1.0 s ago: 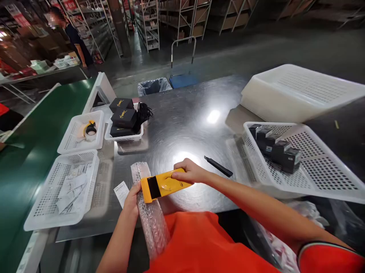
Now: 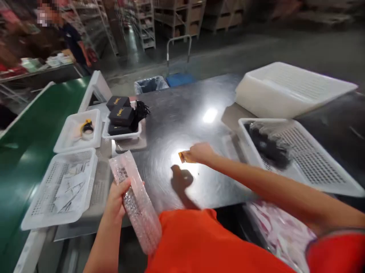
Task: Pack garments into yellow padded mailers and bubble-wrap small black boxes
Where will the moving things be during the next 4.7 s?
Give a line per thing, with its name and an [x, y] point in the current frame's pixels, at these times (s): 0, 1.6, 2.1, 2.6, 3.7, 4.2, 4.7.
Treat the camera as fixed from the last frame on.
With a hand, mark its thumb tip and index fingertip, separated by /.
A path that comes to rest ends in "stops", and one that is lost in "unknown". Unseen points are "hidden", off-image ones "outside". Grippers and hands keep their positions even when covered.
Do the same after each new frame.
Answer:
yellow tape dispenser: [189, 157] [184, 163] stops
bubble-wrapped box: [136, 203] [157, 194] [159, 196] [159, 193] [158, 195] stops
black utility knife: [218, 159] [218, 159] [217, 158] [182, 189] hidden [189, 203] [194, 197]
left hand: [134, 177]/[136, 172] [152, 206]/[147, 208] [166, 200]/[168, 192] [165, 198]/[165, 189] [165, 196]/[164, 191] [166, 195]/[163, 190] [173, 182]/[171, 179]
right hand: [185, 155]/[193, 158] [172, 178]/[170, 175] [220, 165]/[220, 160] [182, 200]/[180, 194] unknown

